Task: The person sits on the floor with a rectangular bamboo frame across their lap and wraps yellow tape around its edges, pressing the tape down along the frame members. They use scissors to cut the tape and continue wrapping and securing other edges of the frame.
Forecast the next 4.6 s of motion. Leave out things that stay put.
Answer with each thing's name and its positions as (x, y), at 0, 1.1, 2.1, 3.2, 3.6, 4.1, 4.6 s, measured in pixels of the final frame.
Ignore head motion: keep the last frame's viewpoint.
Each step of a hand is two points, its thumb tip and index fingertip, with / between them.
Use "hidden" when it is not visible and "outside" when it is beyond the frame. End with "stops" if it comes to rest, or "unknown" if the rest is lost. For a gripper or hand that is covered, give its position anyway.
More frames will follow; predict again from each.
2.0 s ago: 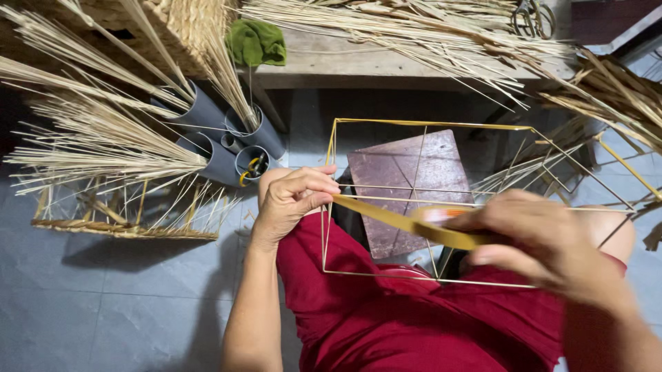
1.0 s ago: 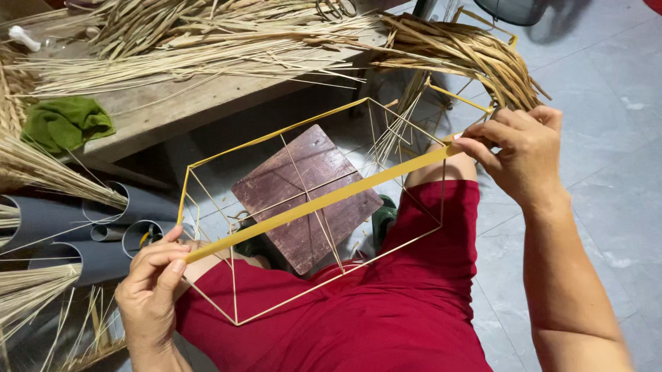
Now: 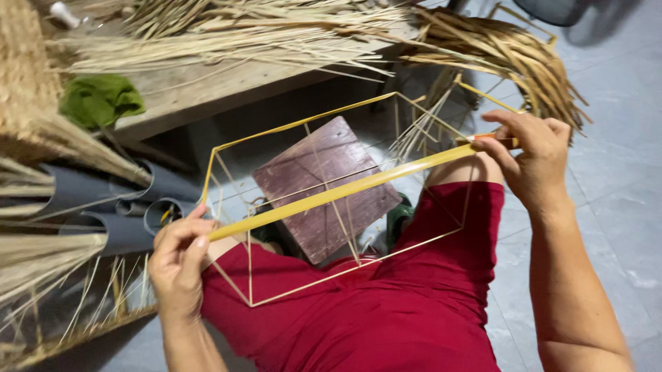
roll of yellow tape: (494, 142) (452, 147) (450, 155) (454, 158) (448, 159) (442, 159) (440, 161)
left hand: (204, 237)/(203, 227) (255, 218)/(255, 214) (342, 189)/(342, 181) (441, 158)/(438, 159) (473, 155)/(459, 154) (332, 194)/(323, 184) (342, 179)/(338, 174)
right hand: (473, 140)/(486, 127) (479, 144)/(469, 151) (475, 149)/(464, 146) (476, 151)/(470, 140) (479, 154)/(471, 146) (475, 154)/(463, 147) (473, 155)/(461, 144)

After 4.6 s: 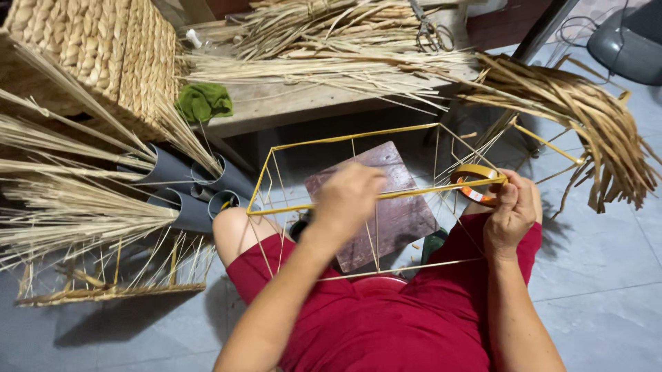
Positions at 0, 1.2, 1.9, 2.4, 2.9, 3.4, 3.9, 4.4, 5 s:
rectangular wire basket frame: (372, 200) (427, 272) (398, 248) (389, 238) (391, 230) (396, 228) (401, 228) (392, 228) (394, 232)
roll of yellow tape: (478, 185) (497, 297) (378, 308) (471, 327) (596, 296) (568, 253) (540, 242) (503, 245) (495, 244)
left hand: (382, 181)/(380, 178) (469, 313)/(445, 301) (325, 289)/(327, 279) (317, 305)/(317, 286) (313, 289)/(308, 282) (310, 280)/(308, 276) (312, 281)/(315, 271) (349, 280)/(346, 265) (385, 284)/(384, 251)
right hand: (510, 182)/(501, 172) (512, 291)/(524, 271) (389, 335)/(410, 303) outside/(474, 332) (605, 357)/(586, 294) (548, 274)/(553, 247) (537, 268)/(525, 243) (498, 272)/(498, 247) (489, 257)/(499, 245)

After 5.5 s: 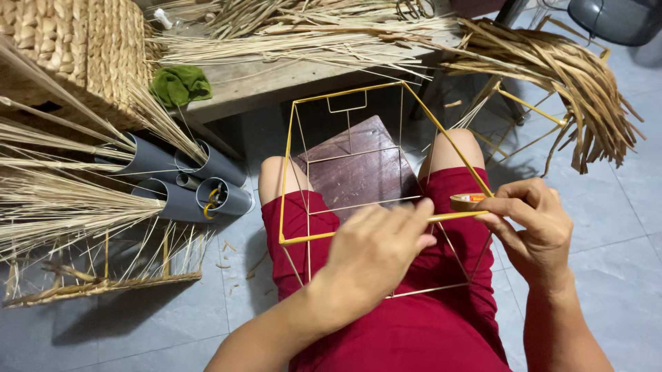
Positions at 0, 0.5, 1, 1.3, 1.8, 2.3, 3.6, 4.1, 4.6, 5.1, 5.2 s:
rectangular wire basket frame: (378, 194) (380, 194) (385, 194) (384, 197) (352, 183) (362, 179) (370, 168) (378, 163) (376, 167) stops
roll of yellow tape: (473, 203) (489, 215) (503, 226) (482, 223) (467, 187) (371, 182) (502, 171) (491, 178) (444, 200) (437, 190) (436, 188)
left hand: (431, 238)/(416, 219) (490, 226)/(475, 210) (494, 225)/(478, 219) (446, 230)/(435, 200) (322, 228)/(319, 232) (313, 225)/(309, 204) (303, 227)/(301, 225) (310, 223)/(315, 213) (317, 224)/(333, 216) (346, 221)/(325, 213) (337, 223)/(323, 197)
right hand: (475, 215)/(484, 202) (482, 211)/(489, 196) (498, 235)/(510, 195) (488, 252)/(488, 227) (471, 216)/(469, 203) (389, 208)/(385, 197) (489, 201)/(498, 171) (473, 197)/(478, 164) (467, 213)/(453, 190) (445, 201)/(455, 196) (444, 202)/(454, 196)

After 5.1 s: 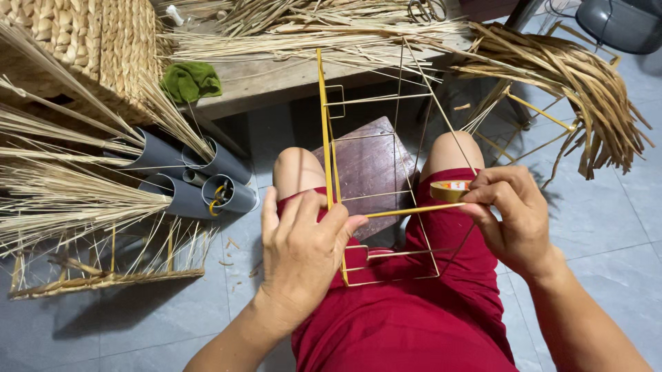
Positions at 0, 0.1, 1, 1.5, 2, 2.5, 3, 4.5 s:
rectangular wire basket frame: (393, 170) (393, 171) (395, 161) (374, 160) (366, 175) (345, 186) (372, 194) (386, 186)
roll of yellow tape: (453, 191) (452, 190) (459, 188) (462, 187) (397, 184) (374, 200) (367, 214) (541, 206)
left hand: (364, 219)/(343, 211) (357, 221)/(344, 195) (490, 204)/(478, 202) (457, 214)/(449, 210) (333, 198)/(344, 222) (312, 232)/(324, 247) (306, 234)/(295, 233) (307, 242)/(304, 240)
right hand: (460, 203)/(471, 197) (459, 203)/(470, 198) (491, 209)/(490, 200) (454, 215)/(455, 191) (410, 204)/(406, 181) (390, 216)/(385, 194) (386, 218)/(385, 196) (539, 229)/(545, 202)

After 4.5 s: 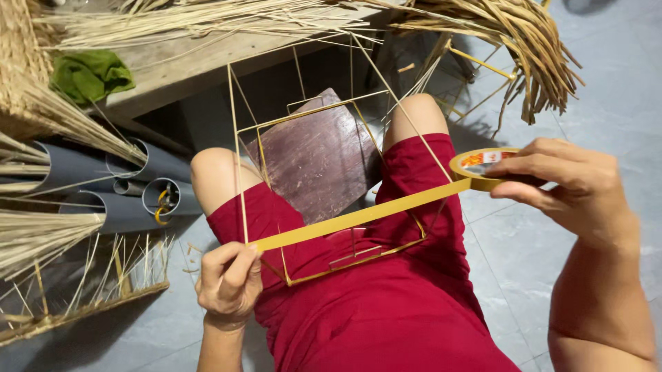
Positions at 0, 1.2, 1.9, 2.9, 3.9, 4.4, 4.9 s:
rectangular wire basket frame: (336, 170) (330, 166) (333, 165) (335, 163) (341, 159) (326, 192) (311, 189)
roll of yellow tape: (494, 169) (460, 165) (456, 167) (439, 170) (429, 170) (463, 189) (407, 192)
left hand: (261, 248)/(254, 248) (311, 236)/(306, 214) (360, 223)/(356, 207) (432, 194)/(426, 199) (460, 194)/(453, 190) (447, 231)/(440, 208) (326, 274)/(303, 253)
right hand: (495, 193)/(498, 164) (443, 193)/(445, 175) (442, 191)/(446, 178) (444, 190)/(448, 178) (469, 182)/(456, 177) (464, 199)/(464, 184) (421, 190)/(411, 166)

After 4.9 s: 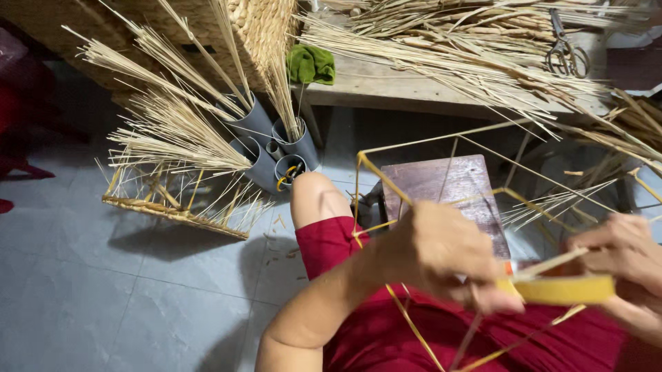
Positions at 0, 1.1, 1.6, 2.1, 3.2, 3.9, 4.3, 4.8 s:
rectangular wire basket frame: (481, 232) (484, 212) (466, 217) (481, 216) (491, 208) (487, 212) (486, 212) (493, 199)
roll of yellow tape: (559, 286) (494, 228) outside outside (643, 210) (624, 215) (610, 219) (606, 230)
left hand: (510, 308)/(489, 279) (372, 215)/(372, 203) (352, 207)/(353, 200) (334, 198)/(342, 198) (375, 193)/(376, 191) (512, 196)/(490, 199) (445, 208)/(422, 207) (419, 188)/(411, 176)
right hand: (577, 292)/(578, 265) (507, 265)/(503, 226) outside outside (652, 213)/(632, 199) (652, 213)/(631, 204) (650, 222)/(631, 213) (644, 239)/(628, 228)

